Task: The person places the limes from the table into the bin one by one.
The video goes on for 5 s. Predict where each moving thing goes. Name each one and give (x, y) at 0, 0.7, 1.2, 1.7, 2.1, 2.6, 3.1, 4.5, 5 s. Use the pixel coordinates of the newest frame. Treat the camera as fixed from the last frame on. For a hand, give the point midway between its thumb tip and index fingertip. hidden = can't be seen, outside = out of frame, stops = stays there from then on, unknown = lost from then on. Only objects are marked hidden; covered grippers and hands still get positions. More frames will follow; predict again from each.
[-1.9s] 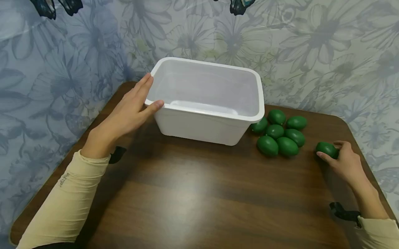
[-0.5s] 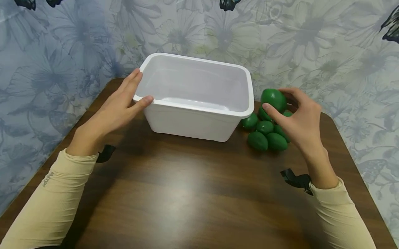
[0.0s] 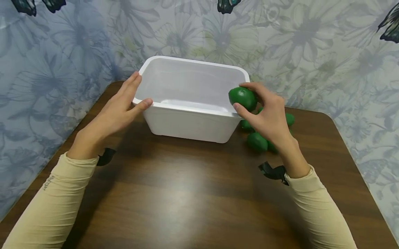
green lime: (243, 99) (229, 108) (227, 110) stops
right hand: (232, 96) (219, 103) (213, 113) (212, 118) (213, 120) (216, 112) (237, 98) (276, 128) (283, 132)

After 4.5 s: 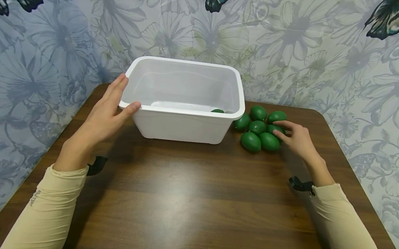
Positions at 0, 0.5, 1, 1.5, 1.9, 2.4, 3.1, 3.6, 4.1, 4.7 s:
green lime: (276, 130) (282, 134) (282, 135) (282, 135) (282, 134) (282, 134) (292, 116) (268, 102) (240, 103) (228, 117)
right hand: (269, 128) (276, 131) (275, 131) (276, 131) (276, 131) (277, 131) (287, 112) (260, 96) (232, 99) (220, 111)

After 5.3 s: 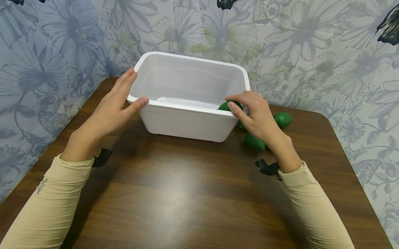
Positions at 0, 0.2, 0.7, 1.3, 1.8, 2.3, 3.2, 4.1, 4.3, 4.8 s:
green lime: (273, 142) (273, 142) (273, 142) (273, 142) (273, 142) (273, 141) (282, 126) (267, 101) (257, 96) (237, 97)
right hand: (222, 103) (224, 103) (242, 94) (258, 106) (268, 122) (264, 137) (274, 122) (259, 97) (249, 92) (226, 94)

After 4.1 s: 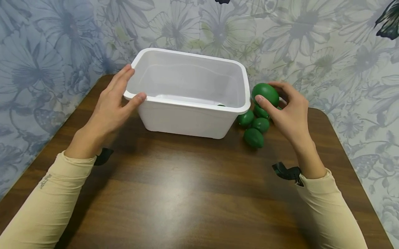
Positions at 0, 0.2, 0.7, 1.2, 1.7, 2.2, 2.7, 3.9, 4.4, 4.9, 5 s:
green lime: (265, 96) (255, 91) (234, 91) hidden hidden hidden hidden hidden hidden hidden hidden
green lime: (253, 138) (253, 138) (253, 138) (253, 138) (253, 138) (253, 138) (253, 138) (246, 133) (247, 132) (256, 117) (257, 113)
right hand: (257, 92) (247, 86) (224, 89) (221, 97) (229, 94) (253, 95) (255, 110) (239, 133) (241, 132) (252, 116) (254, 112)

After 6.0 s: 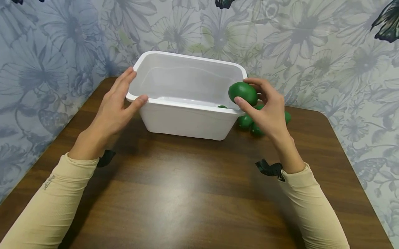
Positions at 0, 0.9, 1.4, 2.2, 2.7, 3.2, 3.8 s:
green lime: (287, 118) (287, 118) (284, 117) (281, 116) (281, 120) (285, 120) (283, 100)
right hand: (236, 90) (229, 99) (256, 95) (279, 106) (271, 118) (276, 117) (274, 98)

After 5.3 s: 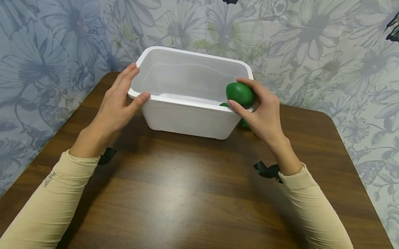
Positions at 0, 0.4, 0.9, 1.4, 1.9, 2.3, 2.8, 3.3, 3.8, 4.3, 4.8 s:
green lime: (241, 95) (236, 99) (234, 103) (218, 102) (202, 101) (202, 101) (202, 101) hidden hidden hidden hidden
green lime: (263, 127) (263, 127) (263, 127) (263, 127) (263, 127) (263, 127) (263, 127) (263, 130) (262, 135) (261, 137) (264, 135)
right hand: (228, 92) (225, 95) (225, 97) (226, 102) (248, 90) (261, 94) (265, 111) (258, 126) (257, 134) (255, 136) (257, 134)

